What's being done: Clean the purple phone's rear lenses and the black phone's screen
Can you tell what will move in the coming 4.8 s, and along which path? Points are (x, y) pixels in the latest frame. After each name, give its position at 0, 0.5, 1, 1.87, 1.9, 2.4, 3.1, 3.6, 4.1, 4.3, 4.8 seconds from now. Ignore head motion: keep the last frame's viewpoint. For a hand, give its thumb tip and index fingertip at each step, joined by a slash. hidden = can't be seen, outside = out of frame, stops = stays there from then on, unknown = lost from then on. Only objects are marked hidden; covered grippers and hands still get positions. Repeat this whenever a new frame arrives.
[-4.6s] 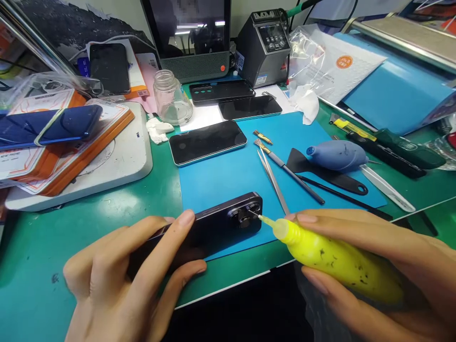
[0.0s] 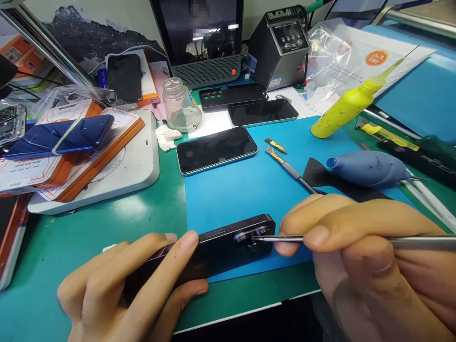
purple phone: hidden hidden (202, 256) (200, 254) (200, 254) (202, 249) (203, 239) (203, 242) (200, 242) (197, 242) (186, 243)
metal tweezers: (363, 241) (343, 238) hidden hidden hidden hidden (328, 198) (288, 199) (262, 206) (238, 228) (228, 244)
right hand: (375, 242)/(309, 236) (367, 242)/(300, 245) unknown

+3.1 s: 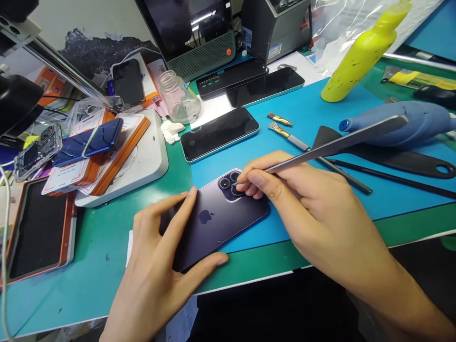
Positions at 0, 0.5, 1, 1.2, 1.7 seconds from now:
purple phone: (212, 217) (211, 219) (209, 219) (205, 219) (196, 220)
metal tweezers: (321, 152) (286, 160) (265, 172) (243, 194) (237, 215)
left hand: (217, 247)/(193, 191) (214, 245)/(193, 200) (212, 248)/(193, 201) (212, 252)/(192, 204) (204, 242)/(185, 198)
right hand: (249, 177)/(241, 190) (246, 170)/(235, 187) (246, 181)/(234, 190) (220, 196)/(220, 190) (237, 222)/(222, 207)

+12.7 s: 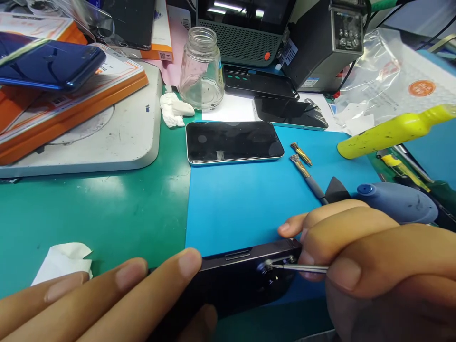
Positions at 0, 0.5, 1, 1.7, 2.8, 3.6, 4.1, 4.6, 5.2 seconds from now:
purple phone: hidden hidden (201, 259) (206, 267) (222, 293) (187, 288) (178, 286) hidden hidden

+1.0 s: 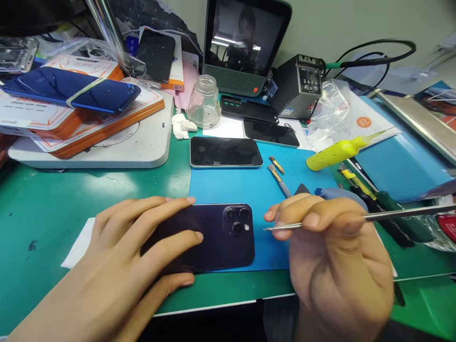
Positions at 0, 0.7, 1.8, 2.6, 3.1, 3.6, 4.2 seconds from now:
purple phone: (196, 237) (200, 238) (210, 246) (189, 240) (183, 239) (188, 268) (306, 328)
metal tweezers: (363, 218) (382, 241) (289, 267) hidden hidden (330, 207) (393, 231)
left hand: (178, 254)/(197, 233) (242, 281)/(241, 210) (194, 247)/(209, 238) (99, 233)/(111, 214) (130, 264)/(132, 203) unknown
right hand: (348, 205)/(309, 226) (334, 219)/(300, 217) (291, 262)/(263, 263) unknown

